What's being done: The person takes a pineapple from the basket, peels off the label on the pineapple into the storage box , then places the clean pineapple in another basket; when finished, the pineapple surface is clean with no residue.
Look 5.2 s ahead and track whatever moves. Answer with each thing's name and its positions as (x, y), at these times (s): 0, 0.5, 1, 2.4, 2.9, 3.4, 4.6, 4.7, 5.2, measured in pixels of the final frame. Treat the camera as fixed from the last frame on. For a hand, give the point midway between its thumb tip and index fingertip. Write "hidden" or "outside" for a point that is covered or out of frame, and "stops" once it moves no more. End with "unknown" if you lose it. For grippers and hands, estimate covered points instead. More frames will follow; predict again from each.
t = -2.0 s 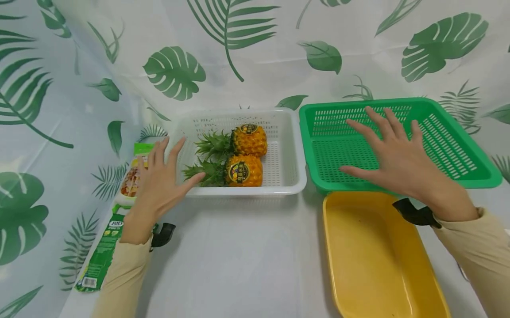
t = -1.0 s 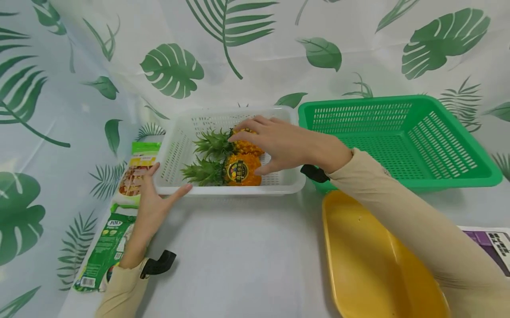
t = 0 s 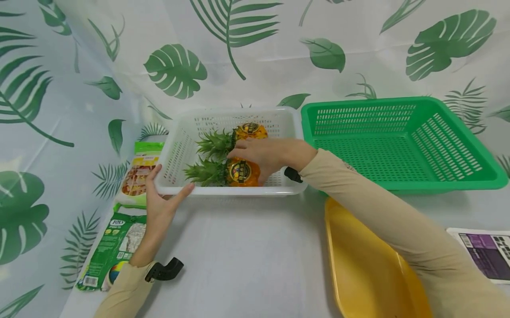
small pineapple with leafy crown: (229, 172) (229, 172) (228, 171) (232, 163) (226, 138) (247, 190) (275, 232) stops
round black and gold label sticker: (241, 171) (240, 172) (240, 171) (244, 162) (251, 140) (278, 190) (295, 234) (294, 234) (292, 230)
right hand: (250, 172) (247, 172) (246, 171) (249, 165) (252, 144) (274, 192) (294, 230) stops

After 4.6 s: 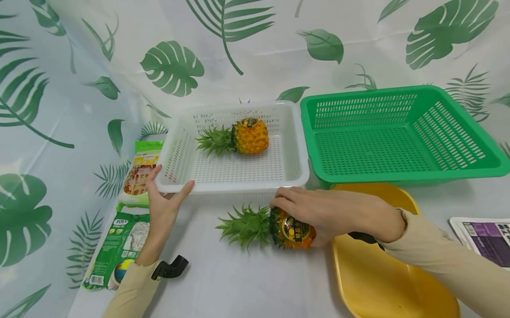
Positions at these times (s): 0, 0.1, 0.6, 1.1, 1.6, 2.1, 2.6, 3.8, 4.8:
round black and gold label sticker: (296, 229) (295, 228) (292, 225) (292, 225) (292, 227) (294, 227) (291, 223) (288, 216) (286, 216)
left hand: (185, 173) (185, 173) (184, 174) (180, 174) (256, 219) (275, 223) (273, 223) (272, 221) (270, 219)
right hand: (295, 225) (294, 225) (295, 223) (296, 223) (296, 225) (298, 226) (301, 221) (305, 215) (290, 219)

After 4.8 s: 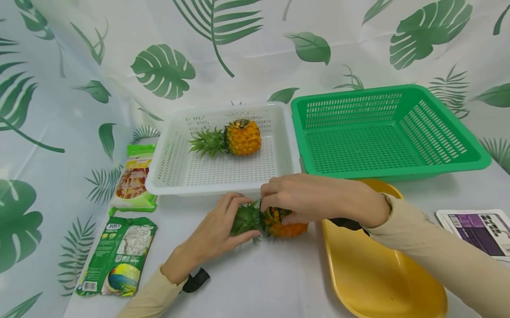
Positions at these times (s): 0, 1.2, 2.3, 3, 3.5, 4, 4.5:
round black and gold label sticker: (279, 214) (279, 218) (335, 221) (348, 238) (343, 239) stops
right hand: (283, 217) (282, 215) (350, 221) (353, 232) (351, 230) stops

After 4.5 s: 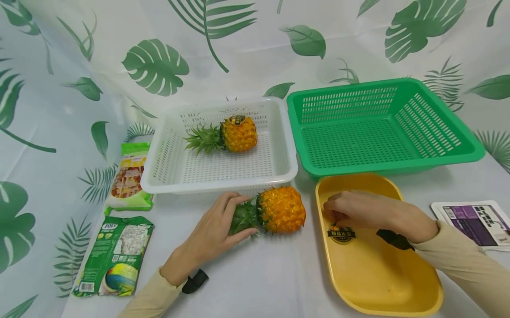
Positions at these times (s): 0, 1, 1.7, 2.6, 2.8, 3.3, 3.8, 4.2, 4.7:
small pineapple with leafy crown: (267, 212) (266, 215) (266, 219) (266, 220) (267, 220) (271, 225) (330, 196) (389, 134) (384, 125)
left hand: (262, 214) (262, 219) (261, 221) (260, 220) (261, 220) (266, 224) (240, 185) (292, 191) (329, 174)
right hand: (345, 224) (302, 213) (288, 219) (285, 221) (285, 221) (293, 225) (353, 200) (410, 143) (409, 131)

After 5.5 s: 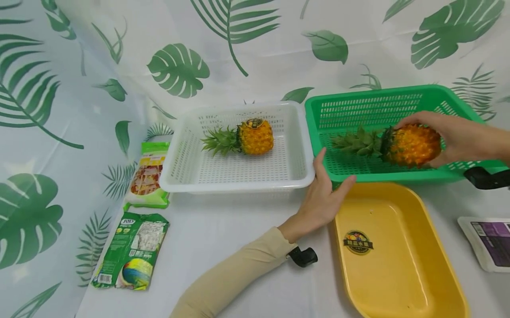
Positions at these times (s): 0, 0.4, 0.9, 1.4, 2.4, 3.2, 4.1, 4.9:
small pineapple with leafy crown: (395, 146) (397, 151) (397, 153) (396, 153) (405, 155) stops
left hand: (346, 159) (347, 159) (347, 160) (348, 160) (349, 160) (337, 183) (185, 167) (190, 169)
right hand: (419, 148) (419, 154) (418, 154) (411, 153) (416, 147) (355, 145) (285, 122) (264, 123)

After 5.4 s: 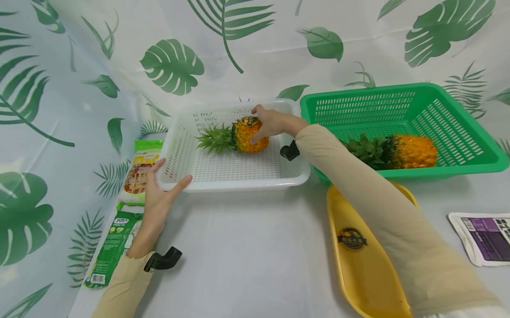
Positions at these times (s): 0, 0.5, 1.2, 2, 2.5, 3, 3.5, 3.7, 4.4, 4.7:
small pineapple with leafy crown: (238, 136) (238, 139) (238, 143) (239, 144) (236, 137) (229, 132) (256, 189) (265, 206) (274, 225) (271, 225)
right hand: (259, 127) (262, 132) (256, 138) (257, 141) (255, 135) (255, 133) (282, 187) (291, 202) (297, 224) (294, 225)

